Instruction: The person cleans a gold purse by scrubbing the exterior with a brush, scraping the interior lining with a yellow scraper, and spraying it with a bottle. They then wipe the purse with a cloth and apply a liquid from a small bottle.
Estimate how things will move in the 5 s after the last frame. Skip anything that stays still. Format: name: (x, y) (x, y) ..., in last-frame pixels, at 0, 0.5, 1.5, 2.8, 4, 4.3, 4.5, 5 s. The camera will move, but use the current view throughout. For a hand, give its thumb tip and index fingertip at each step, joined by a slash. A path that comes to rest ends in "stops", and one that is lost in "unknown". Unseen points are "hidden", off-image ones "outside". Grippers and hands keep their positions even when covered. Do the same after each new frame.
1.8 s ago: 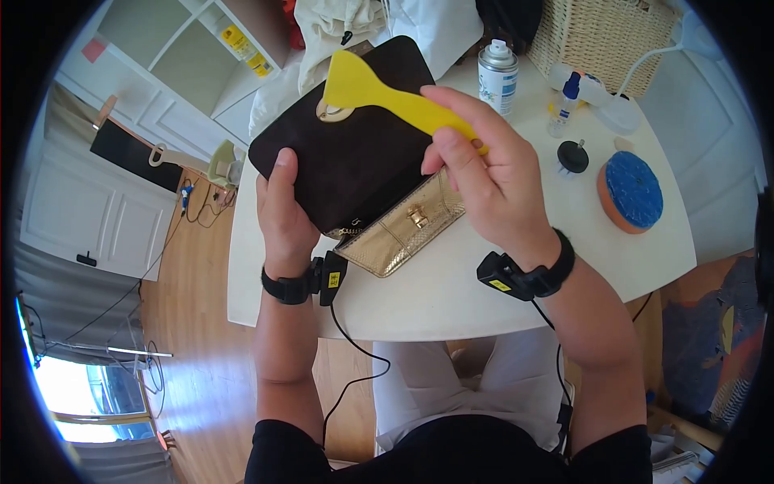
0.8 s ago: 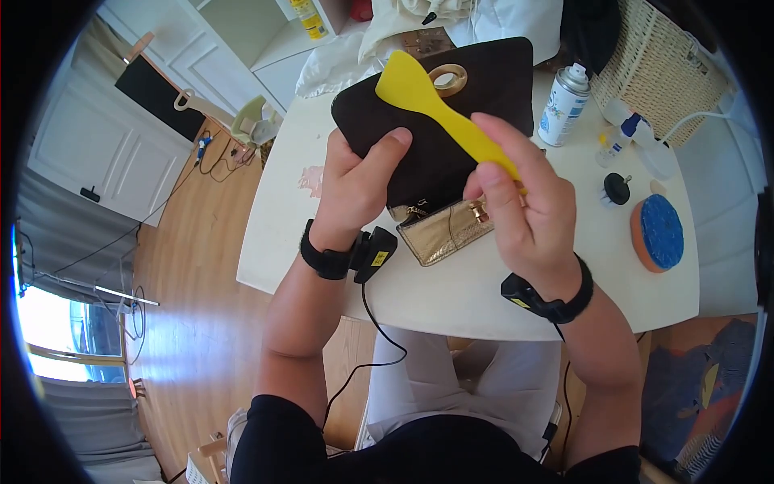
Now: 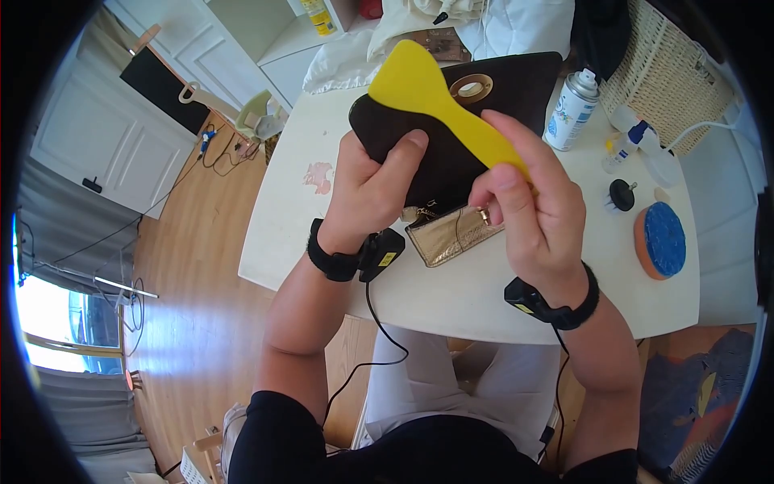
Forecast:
gold purse: (447, 169) (447, 168) (447, 171) (449, 162) (455, 158) (458, 153) stops
yellow plastic scraper: (447, 111) (438, 114) (436, 133) (488, 142) (526, 119) (531, 112) (529, 114) (517, 113)
left hand: (418, 131)/(431, 111) (417, 133)/(431, 116) (423, 153)/(429, 114) (324, 108)/(393, 84) (321, 101)/(392, 76) (319, 103)/(393, 76) (341, 101)/(407, 82) (353, 96)/(412, 80)
right hand: (501, 166)/(485, 115) (481, 176)/(469, 124) (488, 177)/(474, 137) (533, 168)/(515, 145) (565, 141)/(566, 125) (567, 135)/(564, 120) (562, 136)/(556, 119) (550, 134)/(539, 126)

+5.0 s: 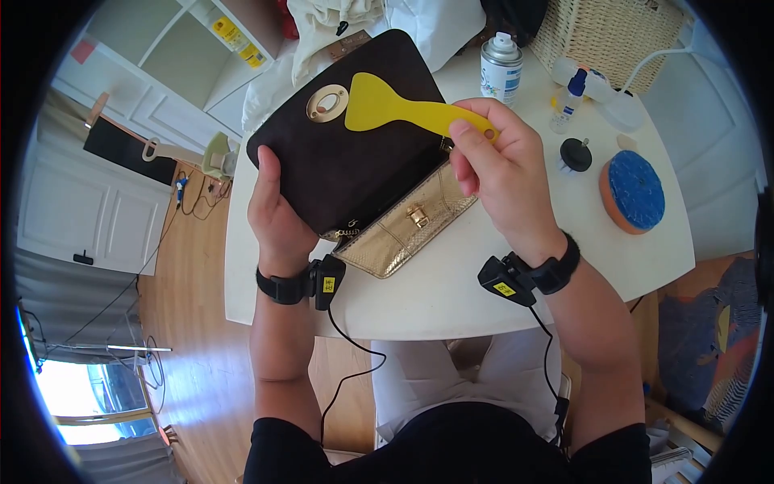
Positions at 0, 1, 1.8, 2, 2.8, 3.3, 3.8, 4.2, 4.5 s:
yellow plastic scraper: (414, 111) (461, 90) (454, 98) (461, 92) (466, 85) (435, 115) (428, 123) (409, 114) (405, 135)
right hand: (454, 122)/(444, 115) (497, 103)/(491, 89) (491, 91)/(487, 84) (492, 90)/(491, 79) (499, 85)/(497, 78) (468, 114)/(468, 87) (461, 128)/(457, 106) (451, 136)/(450, 111) (436, 147)/(430, 118)

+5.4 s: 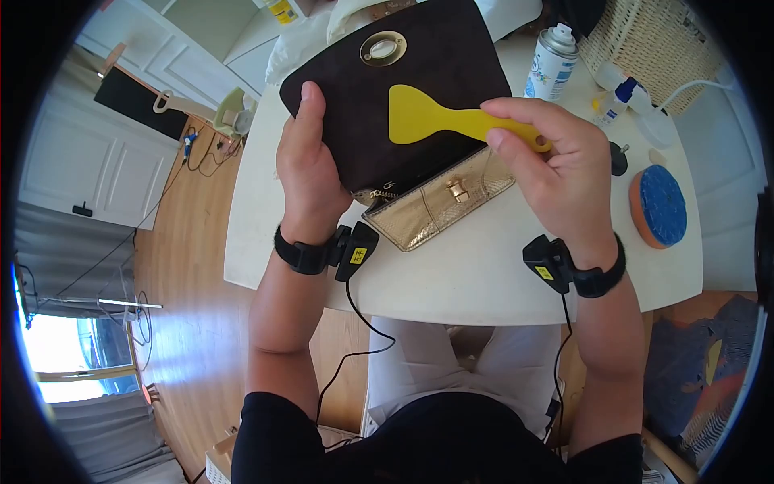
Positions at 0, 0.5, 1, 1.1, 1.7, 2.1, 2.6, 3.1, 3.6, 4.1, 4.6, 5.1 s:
gold purse: (409, 148) (405, 147) (406, 134) (407, 148) (407, 147) (410, 150) (410, 134) (391, 137) (411, 151) (409, 143) (398, 140) (399, 135)
yellow plastic scraper: (461, 121) (466, 121) (467, 105) (459, 117) (445, 122) (433, 134) (481, 94) (458, 118) (433, 137) (460, 120) (473, 127) (475, 130)
right hand: (493, 134)/(483, 110) (498, 132)/(489, 109) (507, 122)/(504, 113) (506, 126)/(502, 120) (481, 143)/(477, 129) (462, 144)/(460, 130) (516, 117)/(512, 101) (500, 140)/(490, 104) (473, 144)/(472, 127) (495, 132)/(493, 114) (502, 135)/(499, 120) (507, 135)/(503, 123)

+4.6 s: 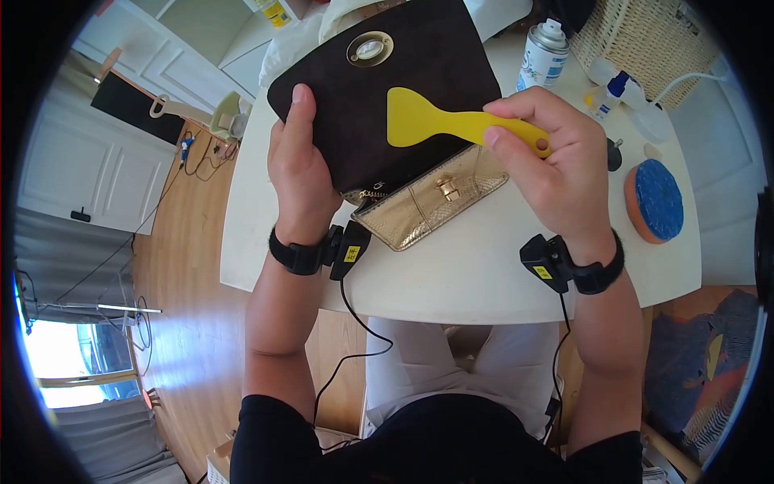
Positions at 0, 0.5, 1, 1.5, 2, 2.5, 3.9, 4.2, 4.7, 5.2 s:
gold purse: (387, 140) (388, 136) (385, 140) (381, 141) (398, 132) stops
yellow plastic scraper: (460, 125) (462, 128) (461, 128) (454, 128) (504, 78) (524, 59) (518, 85) (511, 76) (507, 101) (525, 139)
right hand: (489, 132)/(486, 117) (494, 132)/(490, 120) (496, 133)/(493, 120) (495, 132)/(489, 121) (540, 92)/(537, 84) (574, 71)/(565, 81) (542, 93)/(529, 82) (543, 94)/(522, 73) (516, 119)/(522, 96) (491, 161)/(496, 141)

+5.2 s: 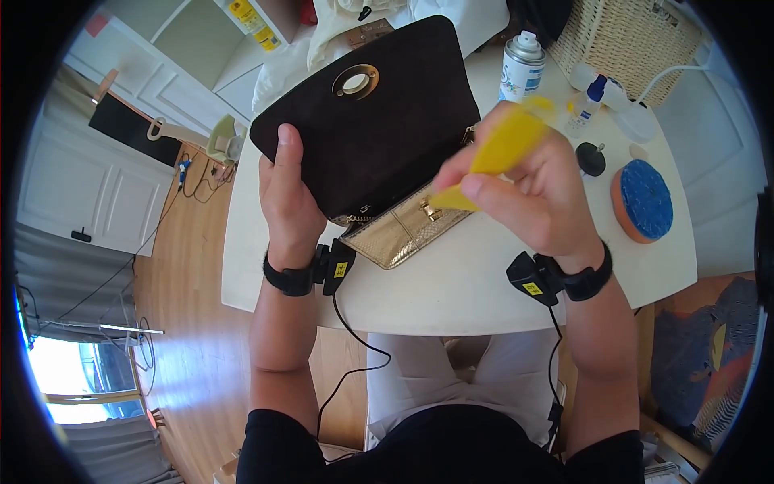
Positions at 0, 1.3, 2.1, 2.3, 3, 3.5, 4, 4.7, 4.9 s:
gold purse: (381, 152) (381, 158) (398, 178) (403, 175) (401, 179) (393, 158) (391, 149) (395, 148) (399, 145)
yellow plastic scraper: (493, 157) (433, 141) (562, 121) (570, 111) (474, 157) (545, 122) (531, 218) stops
left hand: (275, 126)/(316, 99) (274, 135)/(311, 105) (335, 162)/(328, 139) (361, 190)/(348, 175) (378, 205)/(360, 187) (333, 143)/(329, 121) (329, 147)/(332, 114) (360, 154)/(352, 107) (360, 160)/(352, 111)
right hand: (462, 181)/(465, 162) (457, 181)/(438, 163) (564, 107)/(547, 83) (597, 122)/(574, 88) (484, 176)/(465, 163) (540, 104)/(535, 86) (496, 149)/(500, 119) (467, 154)/(460, 122) (477, 125)/(465, 113)

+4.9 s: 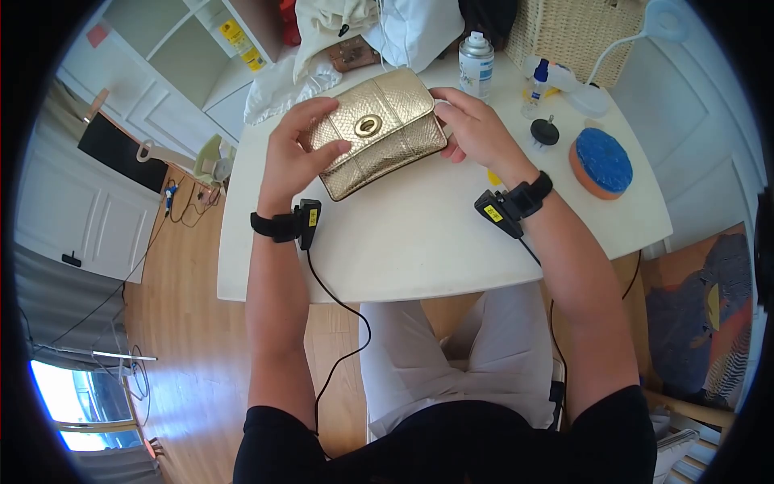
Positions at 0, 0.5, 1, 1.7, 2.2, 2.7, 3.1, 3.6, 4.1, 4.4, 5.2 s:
gold purse: (375, 131) (366, 138) (368, 143) stops
left hand: (343, 145)/(336, 105) (335, 133)/(315, 94) (343, 139)/(336, 108) (342, 134)/(335, 109) (340, 135)/(336, 109) (338, 132)/(334, 109) (325, 122)/(333, 110) (293, 111)/(330, 109) (299, 118)/(331, 111) stops
right hand: (437, 107)/(428, 103) (418, 109)/(426, 93) (383, 151)/(399, 143) (377, 142)/(393, 142) (384, 149)/(381, 132) (383, 150)/(385, 134) (383, 149)/(384, 136) (383, 147)/(381, 135) (386, 151)/(381, 140) (389, 144)/(373, 137) (386, 142)/(378, 138)

